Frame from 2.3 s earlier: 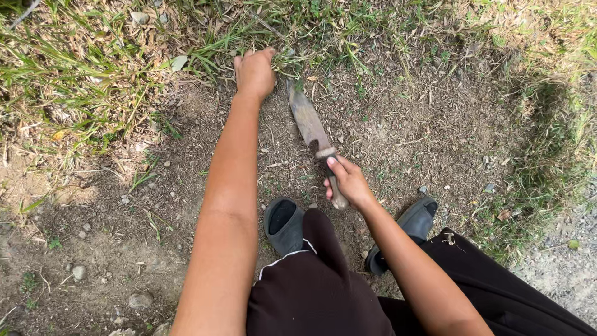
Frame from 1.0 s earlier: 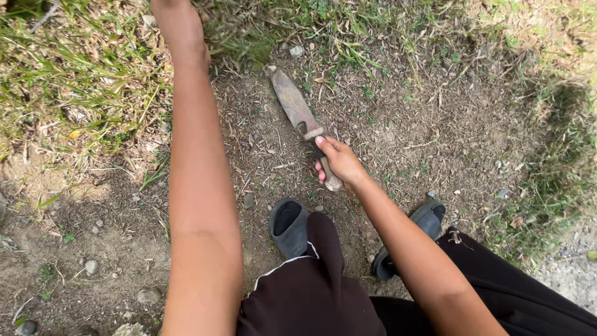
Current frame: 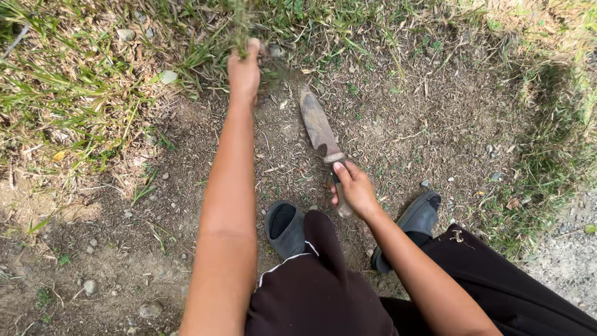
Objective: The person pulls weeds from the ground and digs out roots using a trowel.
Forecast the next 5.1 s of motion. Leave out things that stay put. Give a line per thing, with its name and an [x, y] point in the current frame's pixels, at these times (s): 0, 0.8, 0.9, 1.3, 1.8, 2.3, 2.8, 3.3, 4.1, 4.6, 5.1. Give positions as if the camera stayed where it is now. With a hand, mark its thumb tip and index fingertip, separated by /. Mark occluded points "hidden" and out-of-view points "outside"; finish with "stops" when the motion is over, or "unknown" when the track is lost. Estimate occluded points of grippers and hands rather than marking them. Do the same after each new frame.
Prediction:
metal garden trowel: [324, 145] [311, 122] [315, 130] [311, 91] [406, 72] [380, 92] [377, 123] [322, 128] [308, 126] [302, 52] [318, 37]
bunch of grassy weeds: [244, 35] [276, 48] [278, 50] [240, 12] [230, 4] [273, 33] [282, 29] [294, 54] [288, 40] outside outside
left hand: [256, 46]/[260, 51] [271, 68]/[272, 59] [272, 68]/[272, 57] [248, 28]/[247, 31] outside/[249, 3] [293, 55]/[281, 59] [287, 73]/[279, 57] [291, 79]/[287, 61] [285, 57]/[283, 48] [283, 5]/[283, 3] outside/[262, 4]
right hand: [335, 165]/[328, 166] [321, 138]/[315, 141] [323, 148]/[319, 148] [324, 115]/[332, 107] [392, 109]/[409, 92] [382, 121]/[399, 98] [393, 147]/[390, 133] [341, 148]/[336, 139] [319, 141]/[309, 142] [312, 65]/[312, 73] [330, 53]/[339, 48]

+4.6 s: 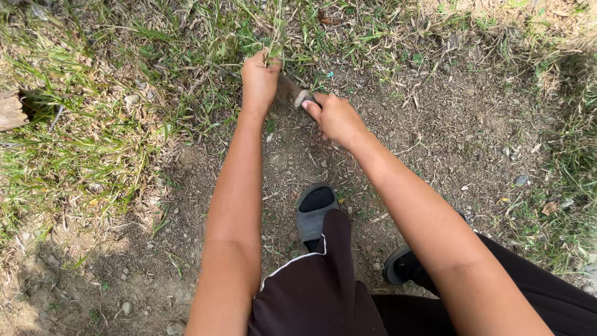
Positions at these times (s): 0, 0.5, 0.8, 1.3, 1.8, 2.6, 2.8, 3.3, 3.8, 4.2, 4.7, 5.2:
metal garden trowel: [297, 94] [308, 79] [299, 72] [289, 39] [396, 107] [332, 145] [352, 161] [344, 161] [321, 161] [329, 142] [318, 145] [324, 110]
bunch of grassy weeds: [271, 45] [249, 42] [245, 39] [87, 93] [55, 80] [295, 78] [286, 68] [261, 74] [250, 68] [155, 77] [273, 72] [277, 77]
left hand: [278, 58]/[278, 56] [260, 50]/[262, 61] [255, 43]/[259, 54] [97, 85]/[109, 104] [71, 100]/[54, 91] [287, 91]/[286, 82] [288, 87]/[285, 83] [269, 94]/[263, 92] [257, 78]/[265, 88] [168, 75]/[187, 78] [270, 86]/[271, 85] [275, 91]/[275, 100]
right hand: [306, 104]/[310, 109] [320, 90]/[330, 83] [314, 76]/[315, 71] [298, 45]/[316, 37] [415, 113]/[410, 115] [349, 160]/[343, 164] [364, 172]/[356, 177] [359, 175]/[353, 174] [332, 170]/[327, 176] [341, 159]/[341, 163] [333, 158]/[328, 161] [333, 120]/[350, 121]

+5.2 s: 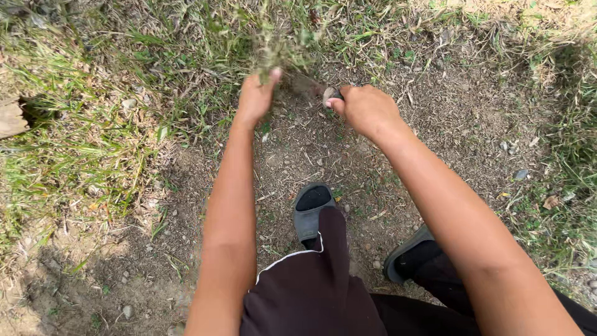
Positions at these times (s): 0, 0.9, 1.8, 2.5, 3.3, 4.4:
metal garden trowel: [319, 91] [333, 128] [332, 125] [316, 111] [324, 127] [340, 134]
bunch of grassy weeds: [269, 56] [286, 47] [176, 53] [273, 43] [279, 37] [285, 28]
left hand: [267, 72]/[267, 82] [287, 65]/[278, 65] [187, 54]/[196, 57] [279, 64]/[271, 64] [275, 66]/[281, 43] [286, 47]/[280, 27]
right hand: [328, 102]/[345, 104] [349, 144]/[342, 150] [343, 144]/[336, 148] [328, 131]/[329, 132] [339, 146]/[333, 148] [352, 153]/[345, 155]

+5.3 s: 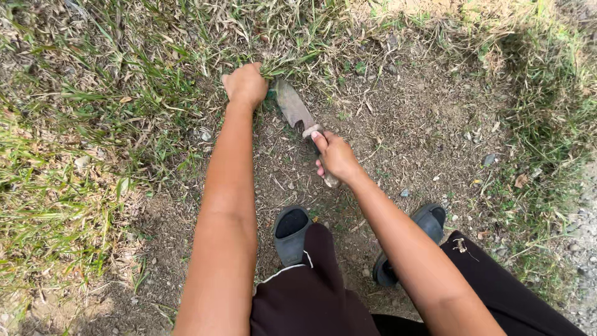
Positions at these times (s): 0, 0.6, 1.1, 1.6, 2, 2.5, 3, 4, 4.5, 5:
metal garden trowel: [304, 123] [308, 136] [308, 127] [298, 149] [295, 134] [291, 140] [309, 139] [275, 136] [284, 101] [332, 148]
bunch of grassy weeds: [266, 62] [258, 63] [158, 83] [251, 60] [249, 63] [250, 64] [234, 71] [222, 75] [154, 96] [266, 94]
left hand: [261, 82]/[261, 76] [263, 75]/[260, 76] [160, 94]/[175, 92] [244, 98]/[246, 69] [243, 93]/[248, 66] [246, 81]/[251, 75] [235, 95]/[234, 89] [220, 79]/[229, 99] [158, 105]/[173, 120] [267, 108]/[261, 108]
right hand: [315, 133]/[315, 137] [318, 149]/[316, 156] [320, 139]/[313, 150] [312, 166]/[312, 170] [306, 150]/[305, 154] [308, 159]/[303, 153] [330, 159]/[334, 150] [283, 149]/[286, 151] [302, 115]/[317, 113] [349, 160]/[349, 161]

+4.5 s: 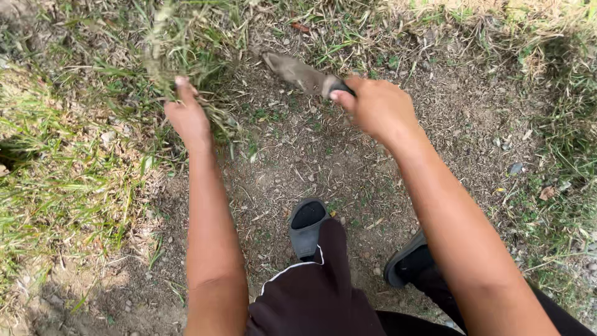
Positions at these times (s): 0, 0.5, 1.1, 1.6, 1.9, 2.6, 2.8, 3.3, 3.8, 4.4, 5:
metal garden trowel: [317, 83] [357, 137] [362, 159] [343, 160] [314, 141] [345, 151] [358, 140] [349, 150] [337, 120] [331, 136] [314, 121]
bunch of grassy weeds: [182, 67] [290, 77] [180, 72] [269, 100] [264, 107] [274, 81] [228, 47] [298, 38] [309, 62] [283, 51] [273, 44]
left hand: [185, 76]/[198, 94] [290, 92]/[283, 91] [206, 98]/[206, 94] [265, 111]/[263, 111] [267, 127]/[259, 126] [277, 92]/[270, 88] [248, 68]/[243, 59] [294, 55]/[297, 50] [294, 79]/[298, 70] [274, 74]/[271, 52] [263, 59]/[267, 49]
right hand: [335, 99]/[349, 99] [373, 151]/[371, 152] [378, 167]/[372, 162] [360, 172]/[356, 170] [329, 161]/[339, 147] [363, 168]/[359, 166] [370, 157]/[363, 160] [361, 170]/[355, 167] [346, 141]/[358, 127] [345, 155]/[342, 151] [327, 139]/[323, 138]

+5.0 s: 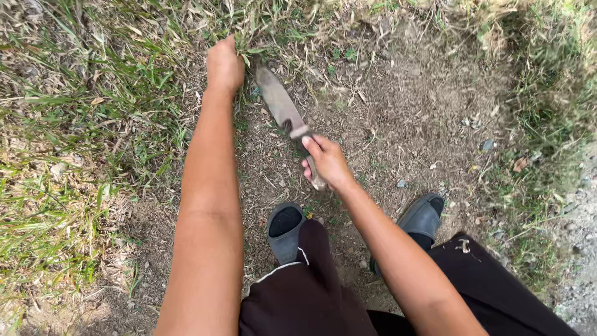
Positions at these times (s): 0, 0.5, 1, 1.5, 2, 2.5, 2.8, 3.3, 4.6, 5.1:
metal garden trowel: [291, 122] [307, 118] [317, 158] [327, 142] [315, 150] [316, 90] [336, 131] [326, 114] [342, 103] [358, 79]
bunch of grassy weeds: [243, 39] [208, 22] [310, 64] [261, 37] [246, 44] [235, 38] outside [298, 6] [142, 10] [251, 11]
left hand: [232, 56]/[236, 45] [225, 43]/[222, 33] [300, 78]/[308, 65] [267, 45]/[261, 44] [247, 50]/[253, 53] [232, 47]/[239, 52] [159, 9]/[166, 13] [302, 25]/[296, 19] [184, 44]/[170, 37] [246, 45]/[239, 11]
right hand: [306, 141]/[301, 139] [323, 147]/[331, 131] [325, 175]/[318, 173] [335, 161]/[331, 154] [323, 163]/[318, 158] [329, 111]/[343, 93] [345, 146]/[338, 144] [336, 130]/[329, 129] [359, 123]/[364, 102] [377, 93]/[379, 86]

